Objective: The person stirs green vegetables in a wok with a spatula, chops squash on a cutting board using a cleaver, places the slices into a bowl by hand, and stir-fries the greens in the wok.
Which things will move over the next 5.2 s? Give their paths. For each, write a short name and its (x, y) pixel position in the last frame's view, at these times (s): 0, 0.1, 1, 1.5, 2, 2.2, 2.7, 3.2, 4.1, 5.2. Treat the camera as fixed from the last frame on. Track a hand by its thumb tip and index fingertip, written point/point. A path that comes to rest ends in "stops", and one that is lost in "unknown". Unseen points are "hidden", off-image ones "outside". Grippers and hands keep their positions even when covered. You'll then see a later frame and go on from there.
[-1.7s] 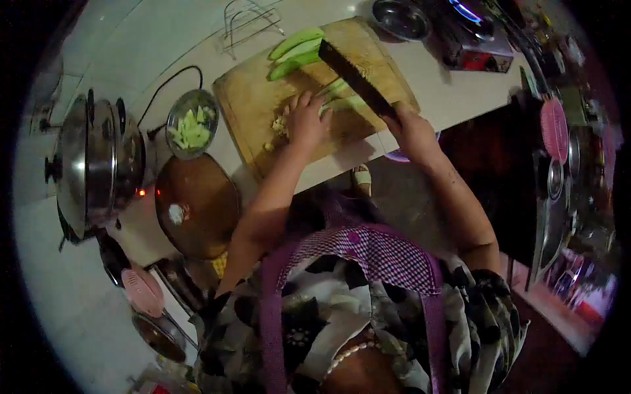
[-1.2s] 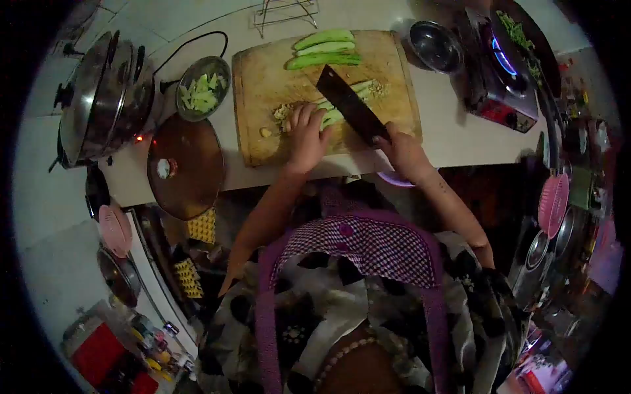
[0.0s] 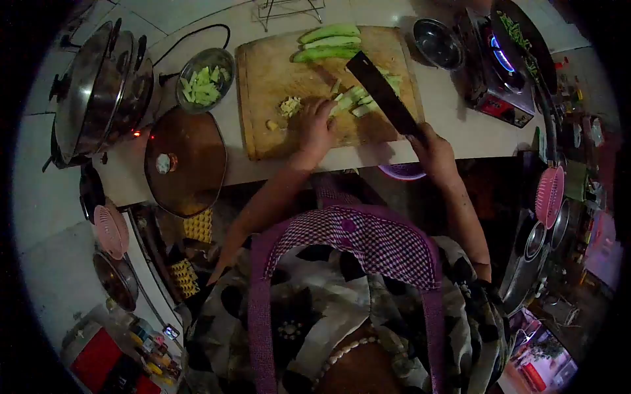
cleaver: (388, 102) (382, 107) (398, 115) (435, 134) (395, 131) (380, 136) (298, 116) (436, 123) (312, 129) (419, 94)
pale squash strips: (363, 97) (363, 94) (371, 90) (371, 90) (386, 84) (379, 83) (264, 60) (236, 71) stops
long green squash piece: (324, 54) (324, 54) (324, 54) (324, 54) (324, 54) (324, 54) (324, 54) (324, 54) (324, 54) (377, 58)
pale peeled squash piece: (331, 41) (331, 41) (331, 41) (331, 41) (331, 41) (331, 41) (331, 41) (331, 41) (331, 41) (373, 41)
curved light green squash piece: (328, 32) (328, 32) (328, 32) (328, 32) (328, 32) (328, 32) (328, 32) (328, 32) (328, 32) (372, 29)
left hand: (334, 118)/(334, 105) (333, 120)/(331, 103) (334, 105)/(324, 88) (342, 97)/(339, 81) (391, 111)/(383, 79) (389, 109)/(381, 83) (282, 66)/(263, 52) (367, 79)/(368, 69) (282, 66)/(273, 64) (339, 146)/(351, 122)
right hand: (411, 138)/(418, 129) (404, 139)/(412, 129) (414, 145)/(415, 148) (440, 160)/(435, 162) (404, 146)/(398, 148) (385, 153)/(381, 156) (309, 125)/(310, 130) (441, 153)/(434, 155) (320, 140)/(323, 145) (412, 121)/(427, 110)

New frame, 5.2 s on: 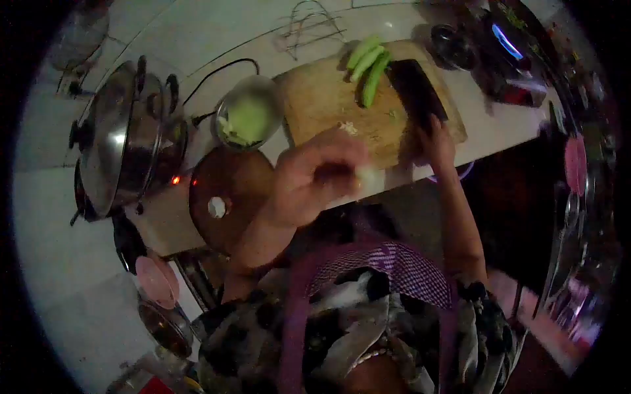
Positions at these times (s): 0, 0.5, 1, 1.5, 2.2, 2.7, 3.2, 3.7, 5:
cleaver: (421, 100) outside stops
long green squash piece: (374, 78) outside stops
pale peeled squash piece: (366, 62) (347, 79) stops
curved light green squash piece: (361, 50) (331, 64) stops
round mosquito coil holder: hidden hidden (414, 365) (414, 365) (414, 365) (414, 365) (408, 359) (419, 350) (424, 282)
left hand: (356, 184)/(362, 161) (438, 311)/(454, 300) (328, 82)/(329, 68) (433, 187)/(453, 171) (395, 196)/(407, 188) (431, 243)/(443, 239) (433, 268)/(442, 262) (434, 233)/(439, 228) (366, 175)/(371, 175)
right hand: (421, 129)/(432, 114) (438, 176)/(444, 167) (418, 248)/(419, 246) (393, 263)/(397, 260) (370, 262)/(367, 264) (403, 340)/(403, 339) (392, 351)/(395, 349) (401, 344)/(401, 340) (403, 272)/(402, 266)

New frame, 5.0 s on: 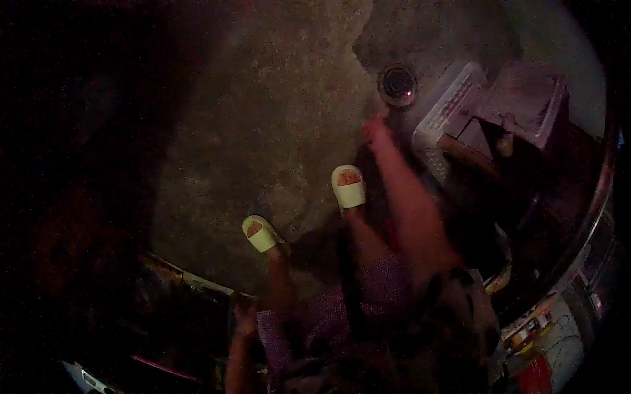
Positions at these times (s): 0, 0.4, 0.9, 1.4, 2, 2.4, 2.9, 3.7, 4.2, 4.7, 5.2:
round mosquito coil holder: (397, 85) (398, 99) (398, 99) hidden hidden hidden hidden hidden hidden hidden hidden
left hand: (260, 309)/(254, 296) (239, 332)/(237, 328) (209, 383)/(207, 378) outside unknown
right hand: (379, 113)/(369, 122) (322, 267)/(321, 272) (223, 386)/(230, 374) unknown

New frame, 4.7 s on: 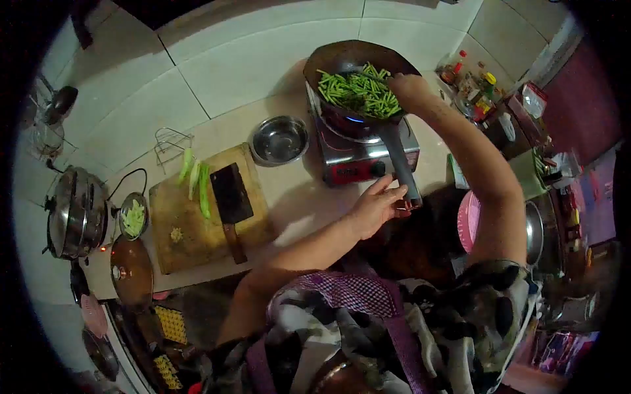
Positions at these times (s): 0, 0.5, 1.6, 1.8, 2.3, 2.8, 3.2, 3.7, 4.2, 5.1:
cleaver: (232, 206) (232, 206) (232, 206) (232, 206) (232, 206) (232, 206) (235, 203) (259, 195) (276, 194) (260, 221)
dark spatula: (377, 85) (410, 104) (380, 89) (393, 61) (398, 96) (338, 127) hidden hidden hidden hidden
long green squash piece: (204, 190) (204, 190) (204, 190) (204, 190) (204, 190) (204, 190) (204, 190) (206, 183) (249, 216) (226, 224)
left hand: (401, 186)/(408, 179) (409, 193)/(410, 188) (406, 193)/(408, 181) (404, 194)/(407, 181) (352, 200)/(354, 187) (239, 239)/(241, 230) (165, 255)/(162, 249) (203, 204)/(195, 190) (230, 229)/(226, 216) (219, 236)/(204, 221)
right hand: (400, 89)/(395, 84) (459, 114)/(450, 108) (419, 107)/(419, 103) (428, 80)/(426, 74) (439, 116)/(429, 105) (378, 141)/(366, 120) (230, 249)/(227, 220) (246, 245)/(254, 225) (292, 245)/(292, 221) (280, 260)/(284, 248)

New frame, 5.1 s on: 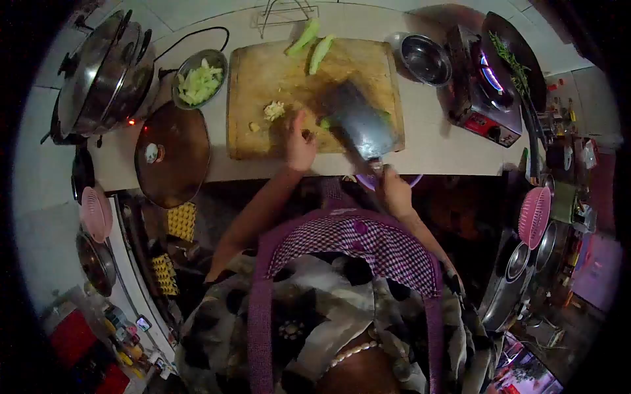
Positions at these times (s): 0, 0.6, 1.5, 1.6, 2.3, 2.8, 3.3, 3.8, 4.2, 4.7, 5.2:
cleaver: (362, 131) (346, 132) (380, 119) (378, 119) (414, 100) (419, 113) (415, 123) (395, 131) (389, 124) (373, 128) (404, 131)
long green squash piece: (330, 122) (330, 122) (357, 120) (355, 120) (359, 119) (361, 117) (367, 120) (364, 122) (360, 125) (351, 125) (351, 122)
left hand: (314, 133)/(302, 111) (302, 152)/(291, 127) (340, 141)/(345, 129) (339, 144)/(343, 131) (345, 102)/(345, 94) (340, 111)/(339, 97) (358, 138)/(360, 111) (354, 138)/(352, 113) (354, 144)/(343, 109) (338, 148)/(318, 115) (323, 137)/(316, 117)
right hand: (380, 182)/(390, 170) (369, 187)/(377, 172) (417, 152)/(421, 131) (418, 148)/(421, 127) (437, 137)/(442, 126) (437, 152)/(443, 141) (427, 164)/(433, 158) (414, 172)/(422, 156) (406, 162)/(414, 150) (395, 171)/(403, 158) (415, 168)/(416, 170)

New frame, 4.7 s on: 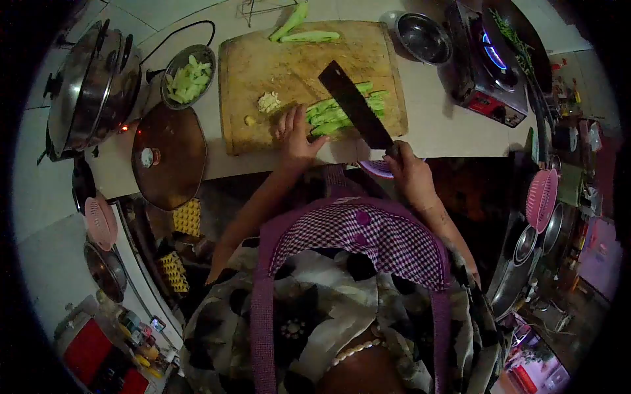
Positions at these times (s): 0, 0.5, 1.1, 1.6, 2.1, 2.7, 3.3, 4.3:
cleaver: (362, 114) (397, 116) (409, 137) (380, 128) (365, 133) (166, 107) (308, 61) (387, 119)
long green squash piece: (339, 111) (339, 108) (347, 105) (359, 96) (350, 91) (183, 66) (185, 84) (185, 84)
left hand: (327, 137)/(303, 104) (311, 126)/(301, 106) (311, 113)/(312, 106) (367, 110)/(348, 78) (368, 105)/(349, 78) (167, 62)/(164, 60) (182, 74)/(179, 64) (317, 111)/(313, 91)
right hand: (387, 160)/(396, 146) (410, 156)/(411, 157) (418, 166)/(414, 171) (395, 149)/(393, 158) (381, 156)/(381, 160) (169, 109)/(180, 111) (322, 114)/(322, 113) (398, 154)/(394, 158)

